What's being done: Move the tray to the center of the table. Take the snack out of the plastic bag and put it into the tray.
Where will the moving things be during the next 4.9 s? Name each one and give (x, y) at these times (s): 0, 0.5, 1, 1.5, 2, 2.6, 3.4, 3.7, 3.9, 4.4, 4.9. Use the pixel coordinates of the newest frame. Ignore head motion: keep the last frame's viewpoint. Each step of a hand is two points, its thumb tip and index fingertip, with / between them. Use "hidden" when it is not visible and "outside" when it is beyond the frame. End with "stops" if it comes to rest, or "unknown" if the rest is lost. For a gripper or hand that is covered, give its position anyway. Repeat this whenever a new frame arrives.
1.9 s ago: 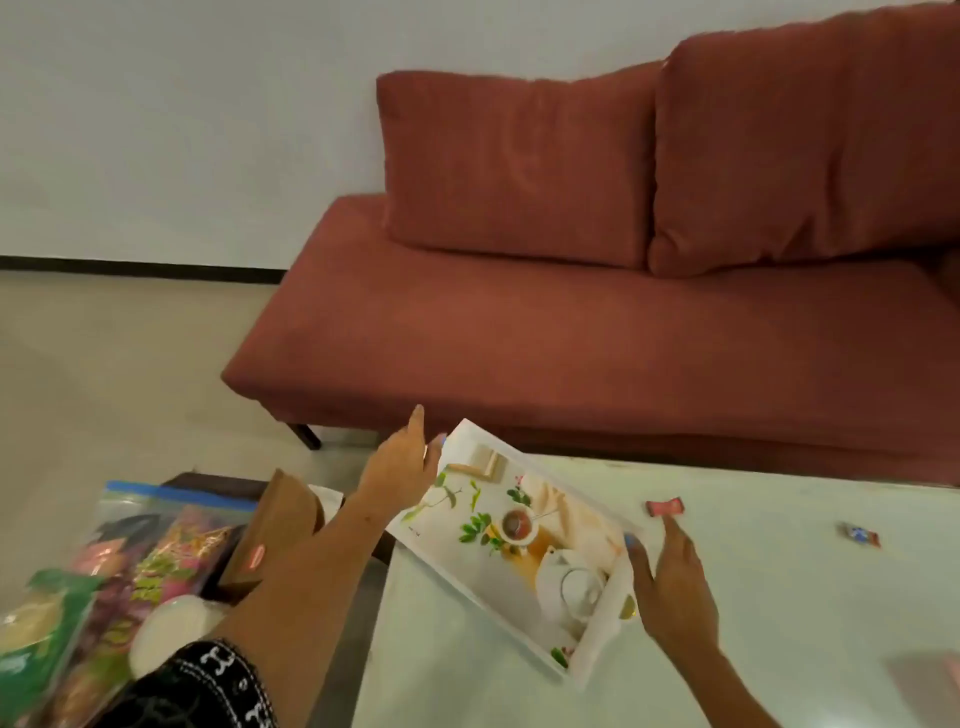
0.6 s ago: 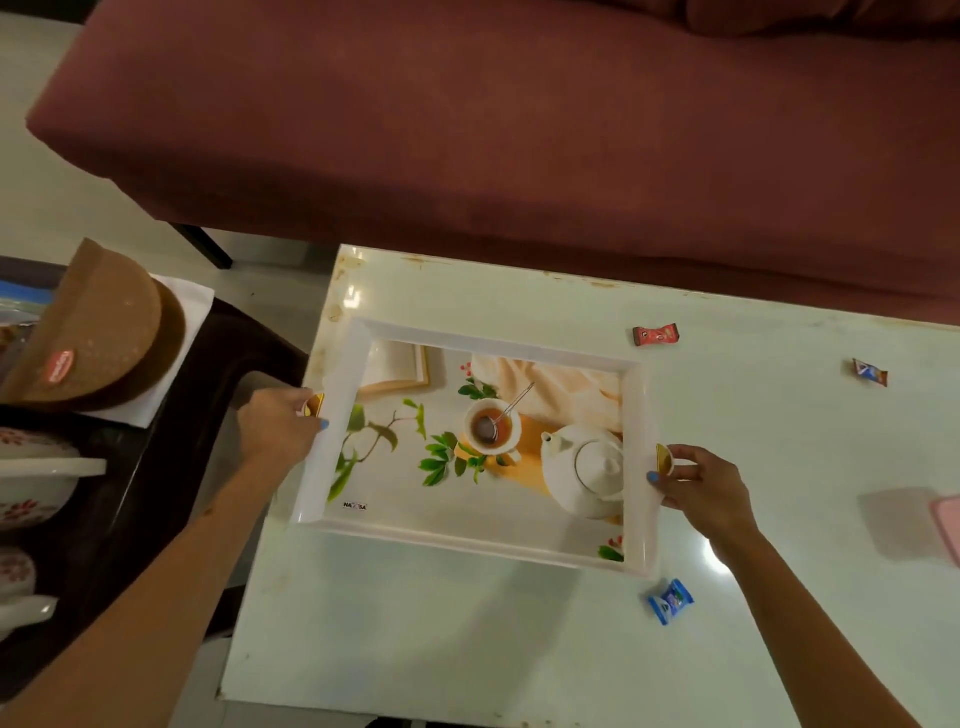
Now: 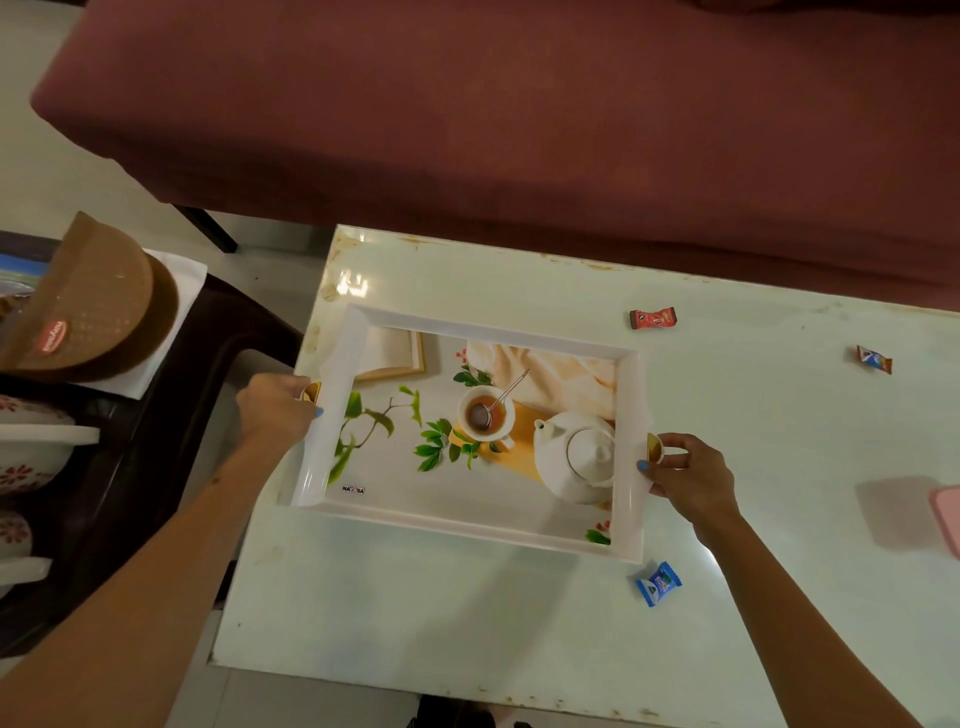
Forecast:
clear zip bag with blue seal: (15, 288) (15, 288) (15, 288) outside outside outside (412, 438) (408, 461) (419, 494) (448, 506) (473, 539)
pink snack packet: outside outside outside outside (4, 358) outside hidden hidden hidden hidden hidden
left hand: (323, 405)/(306, 383) (308, 395)/(278, 368) outside outside outside outside (268, 329)/(274, 333) (332, 416)/(322, 428) (358, 463)/(357, 454) (408, 496)/(407, 506) (432, 524)/(439, 569)
right hand: (635, 464)/(652, 442) (636, 415)/(666, 396) (91, 293)/(163, 265) outside outside unknown

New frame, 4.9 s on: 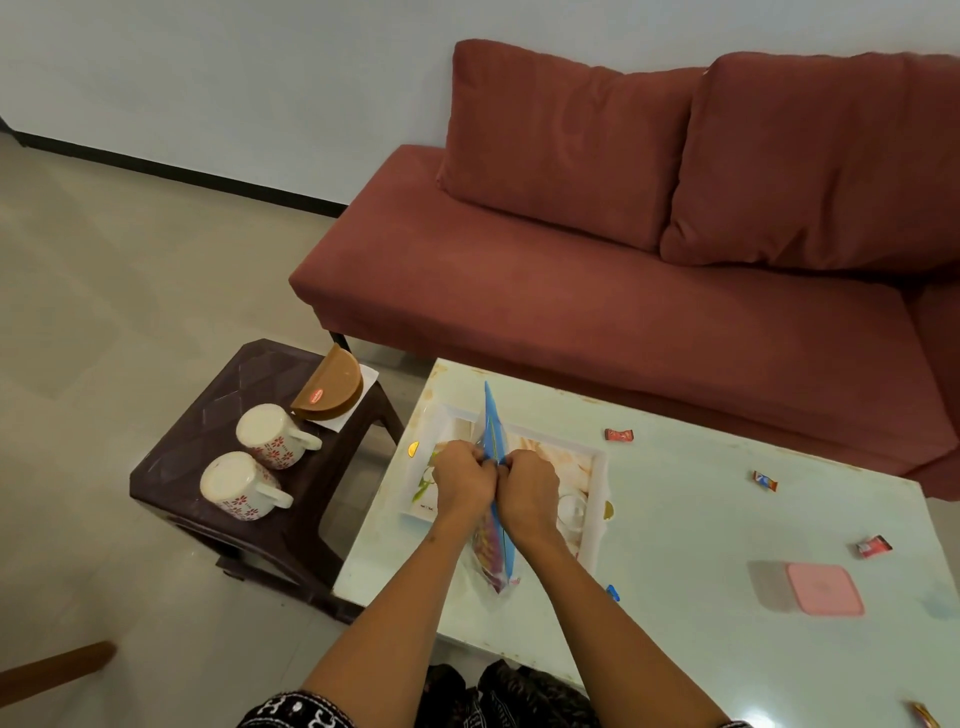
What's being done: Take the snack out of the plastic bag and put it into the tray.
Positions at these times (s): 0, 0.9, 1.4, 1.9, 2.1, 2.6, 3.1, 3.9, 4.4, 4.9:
clear zip bag with blue seal: (497, 503) (517, 473) (528, 484) (530, 495) (527, 496) (546, 469) (515, 469) (509, 468) (518, 476) (558, 513)
black and orange snack packet: hidden (506, 456) (507, 461) (508, 473) (504, 468) (535, 445) (626, 392) (589, 524) (604, 522) (604, 522)
pink snack packet: hidden (527, 474) hidden hidden hidden hidden hidden (508, 486) (507, 492) (519, 498)
green soya sticks packet: hidden (482, 446) hidden hidden hidden hidden hidden (464, 442) (486, 454) (508, 467)
pink snack packet: hidden hidden hidden hidden hidden hidden (496, 499) (482, 475) (489, 483) hidden
left hand: (491, 454)/(491, 468) (458, 449)/(461, 424) (493, 458)/(496, 429) (484, 473)/(496, 443) (488, 472)/(495, 445) (515, 451)/(511, 428) (480, 442)/(468, 429) (457, 460)/(449, 434) (492, 471)/(476, 450) (516, 498)/(502, 458)
right hand: (508, 468)/(502, 488) (586, 461)/(589, 430) (498, 449)/(520, 468) (499, 474)/(516, 482) (506, 461)/(518, 464) (562, 416)/(573, 420) (693, 370)/(699, 357) (634, 543)/(621, 529) (566, 434)/(560, 453) (499, 511)/(507, 525)

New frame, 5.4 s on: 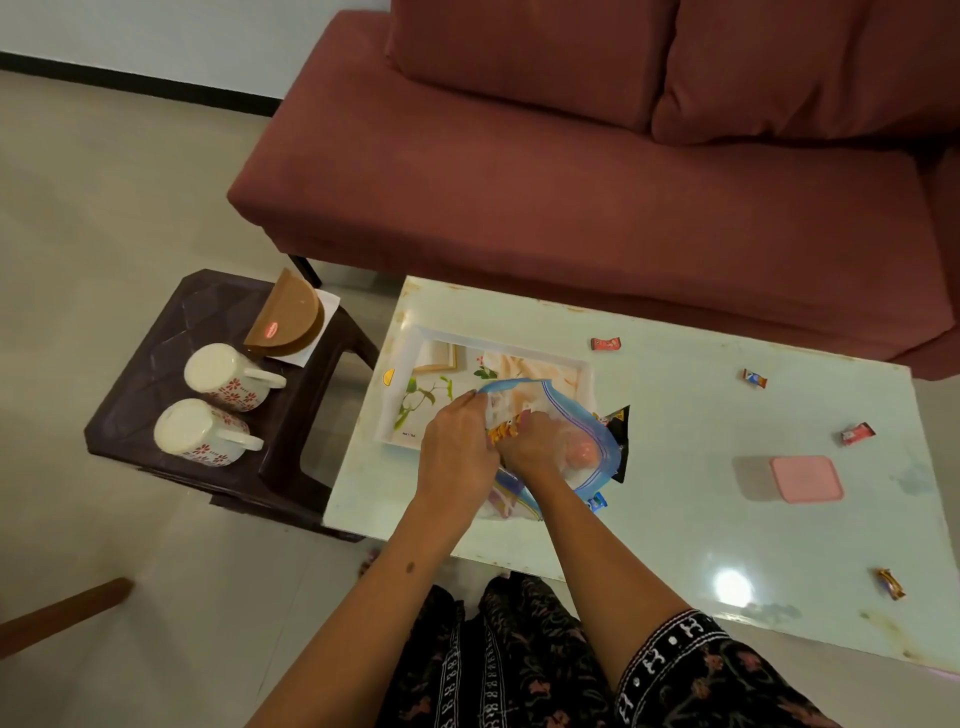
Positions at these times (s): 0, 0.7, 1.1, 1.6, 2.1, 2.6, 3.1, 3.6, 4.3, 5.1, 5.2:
clear zip bag with blue seal: (547, 444) (497, 394) (500, 385) (495, 384) (526, 390) (545, 434) (537, 426) (496, 419) (442, 392) (487, 385) (500, 397)
pink snack packet: (510, 429) (630, 312) (579, 374) (594, 383) stops
green soya sticks packet: (462, 387) (443, 374) (444, 370) (438, 371) (458, 368) (488, 389) (484, 392) (526, 354) (543, 400) (560, 422) (560, 422)
pink snack packet: hidden (480, 422) (481, 415) (475, 414) (493, 418) (494, 438) (496, 457) (476, 430) (431, 425) (458, 411) (468, 412)
left hand: (489, 428)/(488, 390) (441, 384)/(439, 357) (430, 384)/(433, 352) (425, 388)/(429, 353) (455, 386)/(457, 346) (469, 408)/(473, 363) (478, 413)/(472, 367) (444, 401)/(441, 368) (379, 394)/(375, 363) (434, 389)/(428, 347) (438, 390)/(435, 348)
right hand: (509, 444)/(514, 442) (633, 325)/(645, 315) (581, 365)/(597, 367) (604, 361)/(624, 354) (473, 380)/(493, 392) (465, 411)/(476, 421) (482, 407)/(491, 406) (552, 333)/(551, 319) (573, 403)/(559, 399) (478, 396)/(489, 399) (479, 422)/(495, 414)

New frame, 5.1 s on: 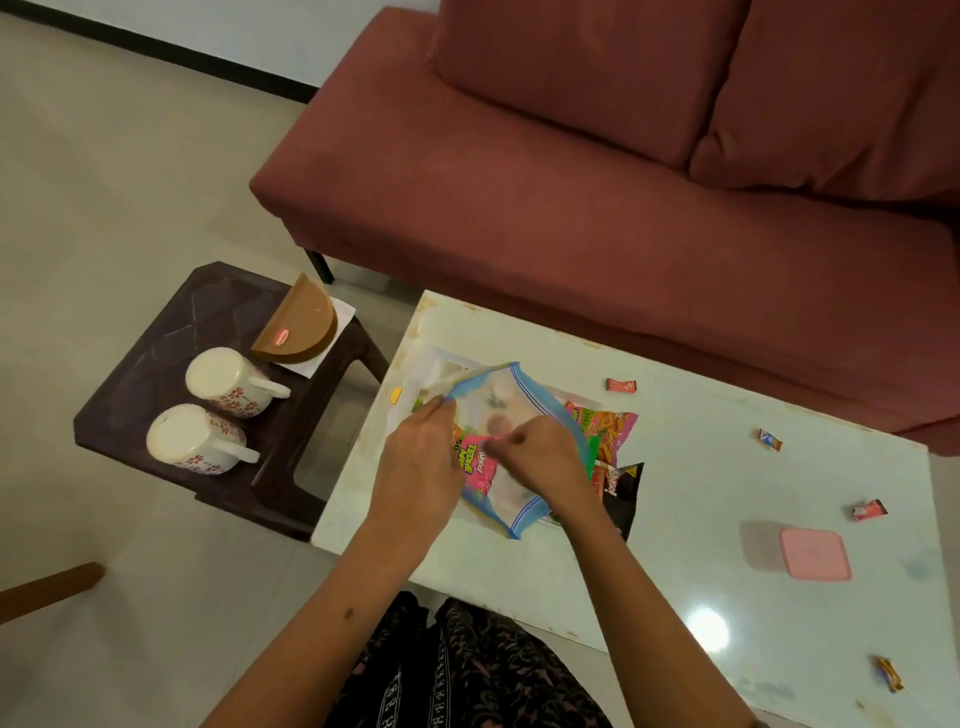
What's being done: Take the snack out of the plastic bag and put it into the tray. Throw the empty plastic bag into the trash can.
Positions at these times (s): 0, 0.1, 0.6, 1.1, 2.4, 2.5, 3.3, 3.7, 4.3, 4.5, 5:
clear zip bag with blue seal: (510, 443) (523, 458) (558, 487) (546, 467) (475, 416) (487, 414) (515, 546) (478, 642) outside outside outside
pink snack packet: (474, 462) (485, 464) (506, 448) (504, 431) (569, 418) stops
left hand: (453, 440)/(451, 393) (457, 443)/(459, 396) (498, 467)/(497, 420) (492, 458)/(487, 409) (408, 427)/(405, 381) (414, 425)/(413, 380) (467, 517)/(490, 564) (504, 633)/(437, 570) outside outside outside
right hand: (495, 445)/(506, 448) (491, 469)/(507, 460) (490, 480)/(510, 469) (511, 423)/(526, 419) (592, 418)/(595, 416) (593, 419)/(591, 417) unknown

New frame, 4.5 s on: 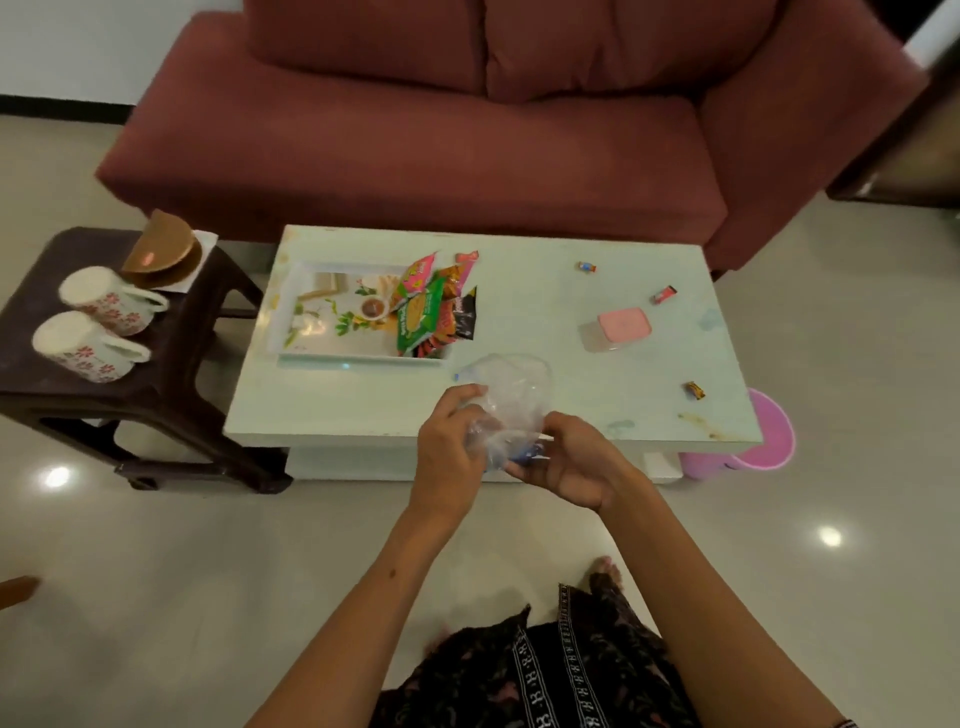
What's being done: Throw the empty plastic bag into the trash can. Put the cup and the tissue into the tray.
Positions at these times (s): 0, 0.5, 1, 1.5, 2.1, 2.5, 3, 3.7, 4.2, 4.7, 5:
clear zip bag with blue seal: (507, 405) (702, 392) (801, 366) (797, 347) (781, 392) (744, 417) (745, 429) stops
left hand: (481, 439)/(498, 419) (722, 431)/(734, 405) (849, 387)/(851, 320) (808, 328)/(812, 322) (807, 355)/(789, 352) (786, 356)/(778, 352) (781, 359)/(771, 357) (812, 313)/(800, 313) (804, 320)/(789, 316) (572, 360)/(569, 355) (389, 365)/(386, 359)
right hand: (526, 429)/(504, 429) (741, 399)/(735, 388) (867, 394)/(869, 355) (840, 361)/(833, 315) (802, 406)/(793, 398) (761, 430)/(757, 414) (777, 419)/(776, 408) (858, 328)/(857, 320) (854, 332)/(849, 316) (644, 335)/(639, 317) (482, 338)/(484, 317)

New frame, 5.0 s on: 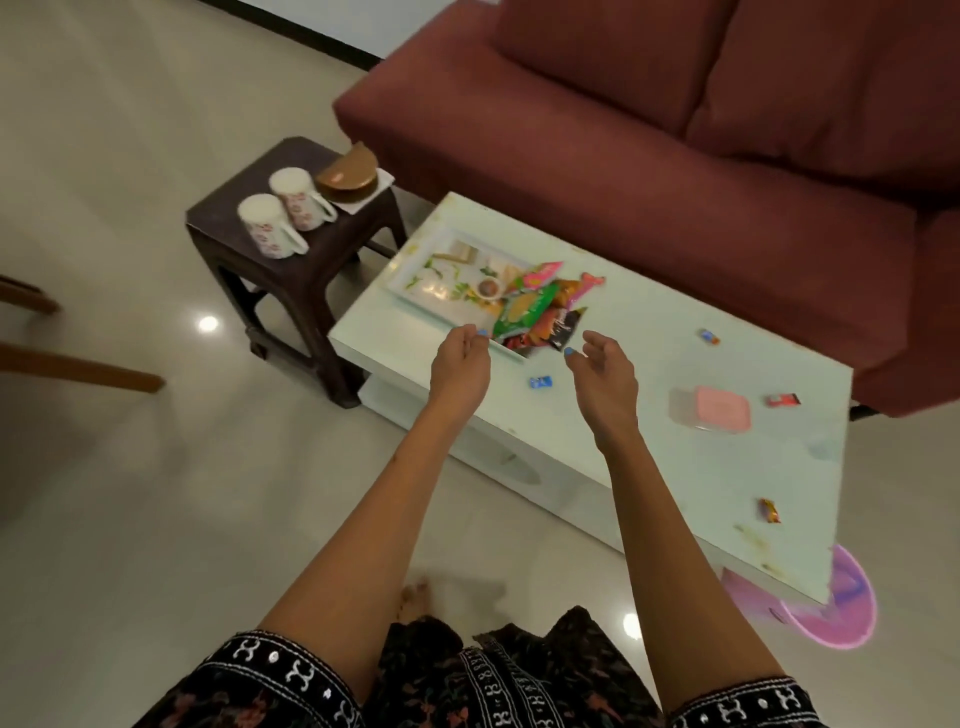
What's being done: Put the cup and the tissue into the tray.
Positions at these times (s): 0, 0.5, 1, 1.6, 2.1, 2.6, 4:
white mug with red flowers: (302, 198) (302, 198) (302, 198) (293, 185) (305, 205) (304, 201) (474, 250)
white mug with red flowers: (270, 225) (270, 225) (270, 225) (274, 217) (292, 238) (293, 241) (476, 302)
left hand: (480, 331)/(481, 327) (372, 277)/(372, 279) (308, 209)/(299, 212) (259, 198)/(246, 179) (274, 224)/(268, 190) (281, 227)/(272, 198) (470, 294)/(461, 265)
right hand: (571, 347)/(583, 330) (452, 269)/(462, 256) (367, 173)/(367, 162) (273, 178)/(279, 158) (285, 206)/(279, 183) (294, 205)/(288, 181) (478, 274)/(468, 246)

